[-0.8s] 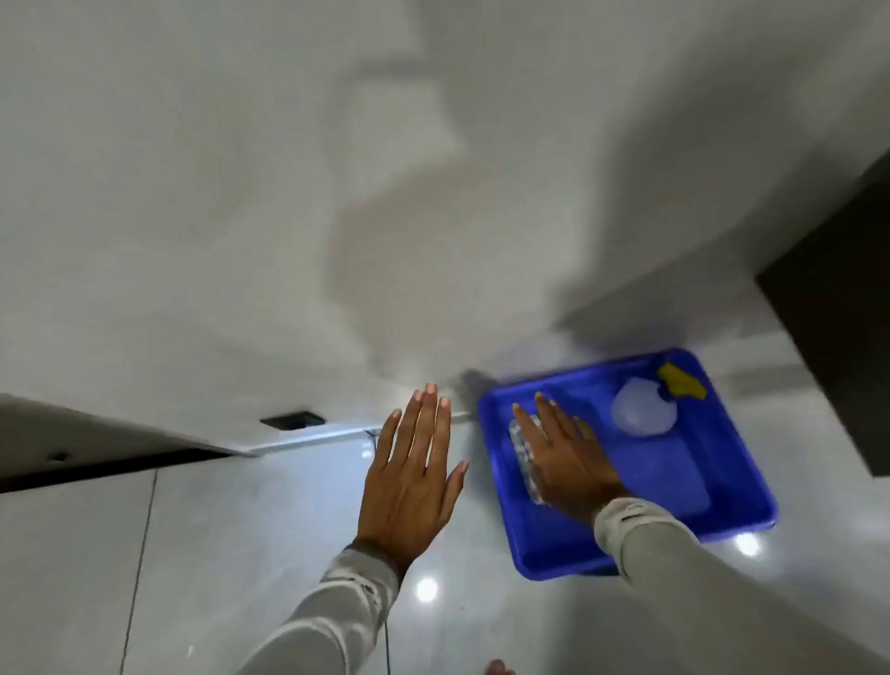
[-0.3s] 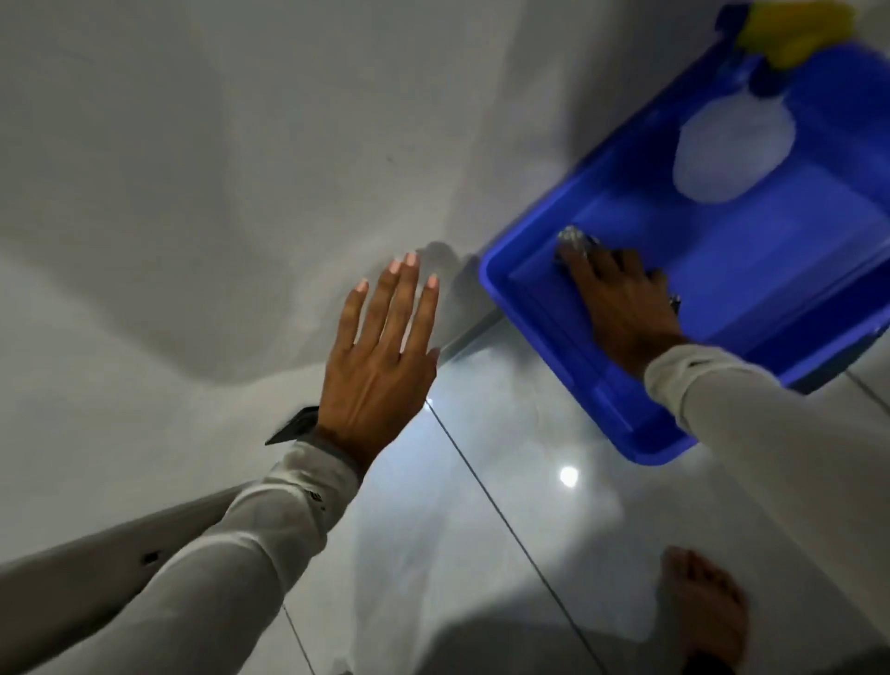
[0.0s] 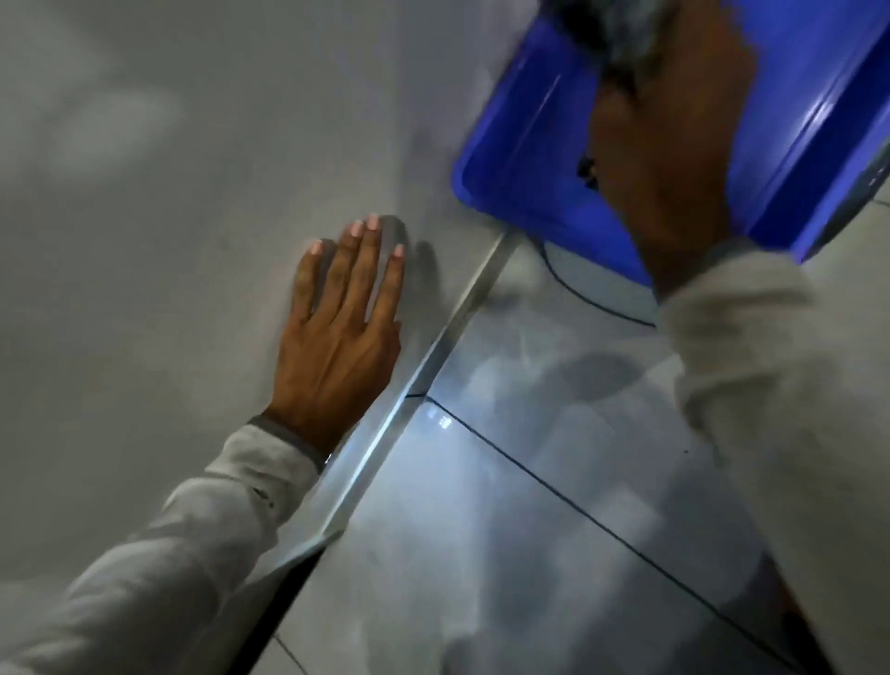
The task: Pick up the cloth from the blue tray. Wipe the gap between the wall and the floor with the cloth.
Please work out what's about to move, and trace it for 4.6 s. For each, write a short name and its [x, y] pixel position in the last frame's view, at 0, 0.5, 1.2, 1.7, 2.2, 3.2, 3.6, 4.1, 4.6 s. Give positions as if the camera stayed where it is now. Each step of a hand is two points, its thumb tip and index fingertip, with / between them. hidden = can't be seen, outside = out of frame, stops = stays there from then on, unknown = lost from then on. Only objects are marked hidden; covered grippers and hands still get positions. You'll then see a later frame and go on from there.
checkered cloth: [615, 39] [462, 393] [431, 371] [477, 306] [518, 267] [409, 408] [413, 408] [368, 481] [379, 470]
left hand: [375, 304]/[378, 235] [389, 339]/[406, 302] [409, 325]/[428, 289] [416, 314]/[435, 276] [415, 316]/[436, 278] [407, 325]/[421, 298] [390, 350]/[405, 322] [365, 468]/[358, 424] [328, 475]/[345, 447]
right hand: [643, 76]/[632, 43] [456, 406]/[475, 378] [415, 365]/[435, 345] [461, 298]/[472, 289] [514, 274]/[523, 267] [412, 418]/[413, 390] [419, 411]/[425, 382] [359, 473]/[370, 446] [362, 468]/[379, 437]

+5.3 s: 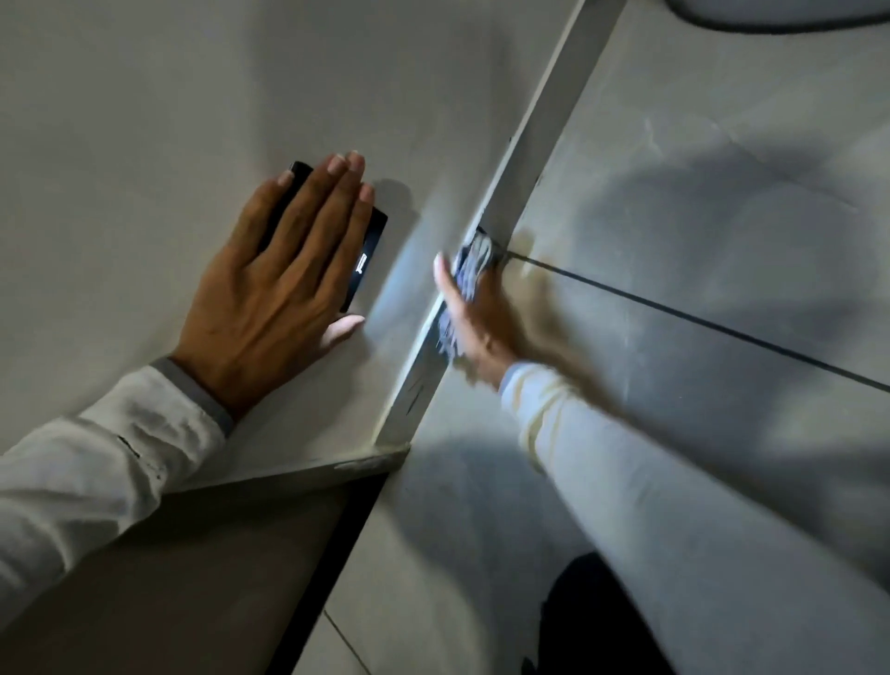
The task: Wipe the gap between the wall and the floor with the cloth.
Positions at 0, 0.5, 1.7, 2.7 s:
checkered cloth: [467, 283] [416, 401] [437, 338] [448, 338]
left hand: [372, 295]/[347, 172] [370, 296]/[342, 164] [366, 289]/[344, 157] [397, 199]/[363, 61]
right hand: [432, 257]/[470, 244] [375, 402]/[422, 365] [385, 326]/[442, 301] [461, 340]/[450, 314]

